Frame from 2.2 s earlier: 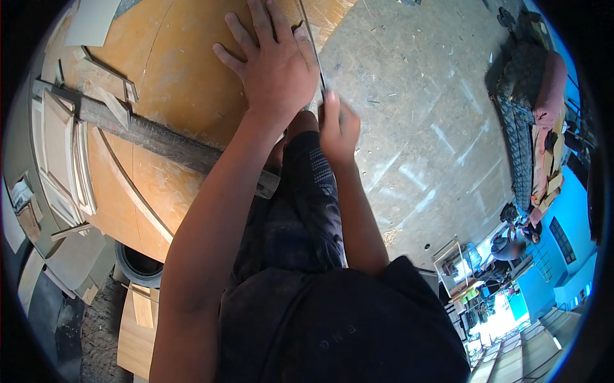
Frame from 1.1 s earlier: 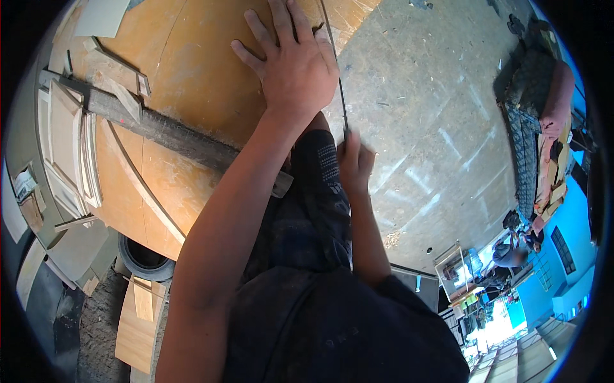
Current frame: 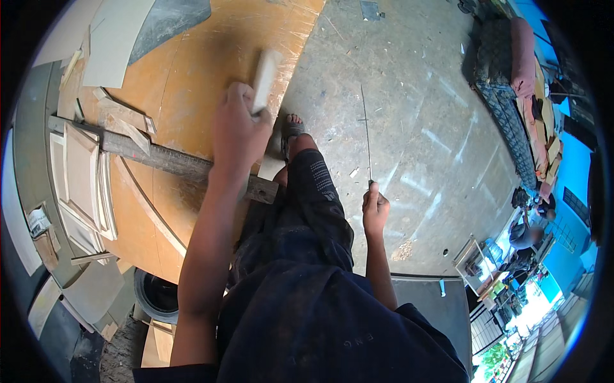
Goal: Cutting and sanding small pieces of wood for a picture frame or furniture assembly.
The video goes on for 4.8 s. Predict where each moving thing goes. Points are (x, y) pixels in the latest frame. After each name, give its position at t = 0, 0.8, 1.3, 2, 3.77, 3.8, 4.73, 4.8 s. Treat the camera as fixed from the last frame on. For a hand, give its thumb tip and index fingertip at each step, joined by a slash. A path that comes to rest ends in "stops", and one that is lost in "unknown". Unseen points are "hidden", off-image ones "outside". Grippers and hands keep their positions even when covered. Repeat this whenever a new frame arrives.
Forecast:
hand saw with grey-green handle: (368, 144) (366, 138) (328, 124) (305, 122) (306, 113) (311, 114) (301, 92) (286, 73)
pale flat wood strip: (257, 101) (238, 115) (262, 120) hidden (277, 101) (279, 98) stops
left hand: (261, 107)/(250, 88) (252, 100)/(249, 82) (269, 117)/(263, 95) unknown
right hand: (375, 183)/(368, 206) (374, 177)/(368, 199) (344, 167)/(338, 186) (330, 169)/(318, 177) (323, 167)/(328, 185) (328, 171)/(331, 187) (326, 141)/(326, 164) (314, 117)/(314, 140)

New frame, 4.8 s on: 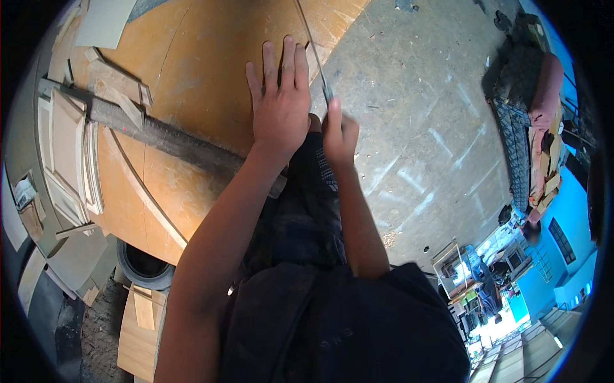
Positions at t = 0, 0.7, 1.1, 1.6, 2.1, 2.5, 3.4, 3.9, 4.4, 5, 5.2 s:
hand saw with grey-green handle: (315, 51) (323, 71) (318, 52) (320, 63) (326, 68) (340, 117) (314, 66) (313, 53) (312, 49) (319, 70) (335, 103)
left hand: (301, 99)/(299, 47) (302, 86)/(299, 45) (299, 94)/(301, 43) (298, 94)/(301, 44) (297, 96)/(301, 45) (301, 95)/(305, 44) (305, 89)/(299, 45) unknown
right hand: (337, 105)/(331, 130) (337, 126)/(331, 151) (335, 105)/(330, 130) (333, 115)/(330, 142) (336, 123)/(332, 150) (347, 159)/(342, 182) (332, 117)/(329, 144) (328, 108)/(325, 135) (328, 101)/(324, 129) (331, 124)/(327, 151) (342, 150)/(338, 174)

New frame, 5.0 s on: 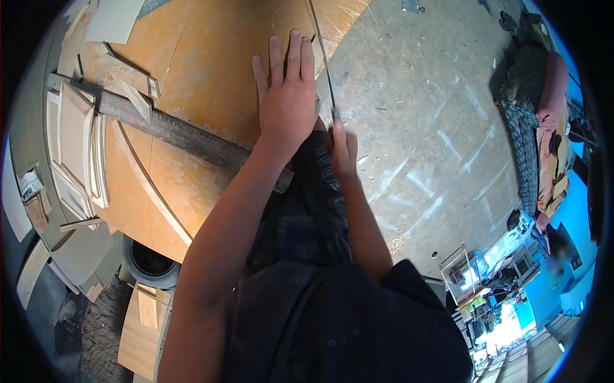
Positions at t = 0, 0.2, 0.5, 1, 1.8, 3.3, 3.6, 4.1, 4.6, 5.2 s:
hand saw with grey-green handle: (327, 69) (344, 102) (327, 52) (326, 41) (341, 110) (340, 85) (325, 45) (326, 58) (331, 75) (326, 52)
right hand: (340, 121)/(335, 149) (350, 149)/(346, 173) (338, 111)/(333, 135) (336, 88)/(334, 118) (348, 153)/(344, 178) (342, 135)/(337, 159) (337, 92)/(334, 122) (338, 105)/(337, 132) (339, 119)/(336, 146) (337, 104)/(335, 133)

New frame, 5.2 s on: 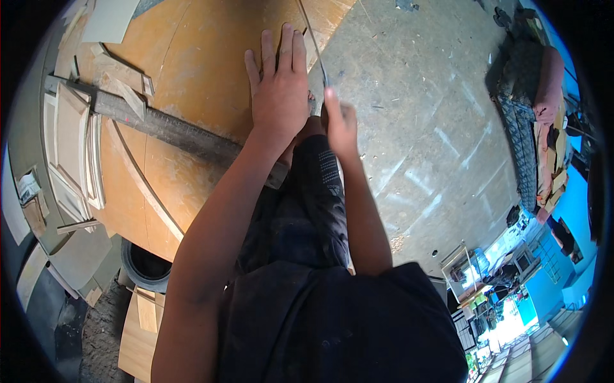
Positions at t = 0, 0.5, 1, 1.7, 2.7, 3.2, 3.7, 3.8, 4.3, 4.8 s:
hand saw with grey-green handle: (317, 48) (322, 73) (333, 133) (339, 109) (323, 99) (325, 91) (319, 72) (320, 60) (324, 71) (313, 58)
pale flat wood strip: (302, 60) (302, 62) (299, 62) (297, 70) (305, 70) (309, 70) (305, 71) (308, 70) (311, 70) (302, 71)
right hand: (329, 99)/(328, 129) (334, 117)/(332, 147) (353, 186)/(348, 209) (350, 169)/(333, 177) (334, 136)/(325, 156) (331, 126)/(324, 144) (333, 117)/(323, 141) (332, 105)/(319, 125) (325, 112)/(315, 130) (322, 102)/(315, 124)

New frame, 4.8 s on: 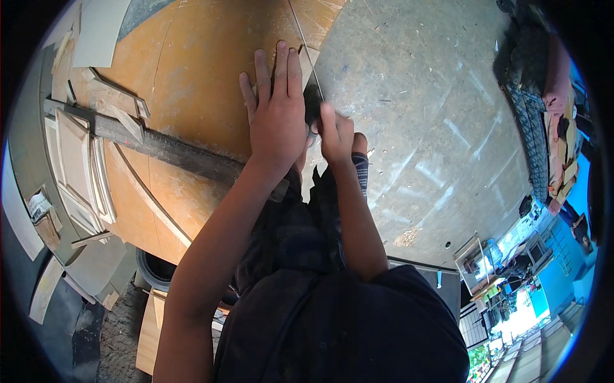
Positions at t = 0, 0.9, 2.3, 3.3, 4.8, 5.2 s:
hand saw with grey-green handle: (310, 59) (320, 101) (312, 67) (326, 107) (326, 101) (307, 54)
right hand: (323, 105)/(318, 127) (333, 146)/(330, 166) (329, 129)/(322, 138) (338, 151)/(331, 168) (338, 139)/(329, 159) (323, 100)/(317, 122)

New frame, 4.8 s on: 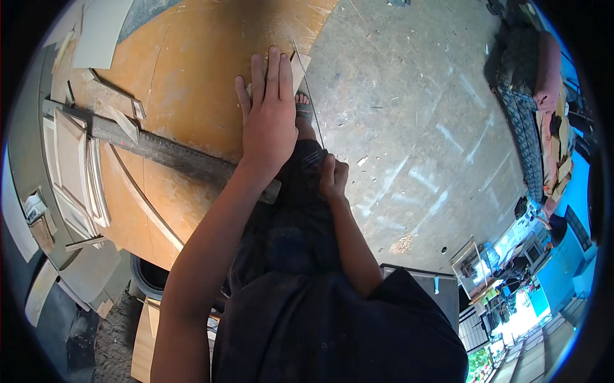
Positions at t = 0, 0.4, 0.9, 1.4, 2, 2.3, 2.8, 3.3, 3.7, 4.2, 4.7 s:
hand saw with grey-green handle: (313, 107) (294, 62) (296, 72) (289, 61) (307, 92) (292, 67) (307, 89) (303, 93) (312, 101) (337, 109) (315, 112)
pale flat wood strip: (290, 83) (283, 84) (282, 84) (278, 82) (289, 85) (281, 84) (290, 84) (280, 82) (260, 94) (229, 105) (180, 96)
left hand: (281, 111)/(280, 56) (278, 109)/(279, 57) (279, 112)/(279, 61) (279, 107)/(278, 55) (290, 108)/(283, 62) (279, 107)/(278, 58) (282, 108)/(285, 56) (284, 95)/(278, 52) (282, 83)/(275, 57) (286, 68)/(274, 65) (266, 70)/(245, 66)
right hand: (325, 144)/(317, 164) (310, 106)/(304, 128) (314, 117)/(305, 137) (312, 78)/(294, 105) (325, 129)/(312, 152) (318, 107)/(304, 129) (318, 121)/(309, 139) (325, 137)/(315, 159) (329, 161)/(335, 170) (352, 162)/(364, 168) (342, 162)/(342, 153)

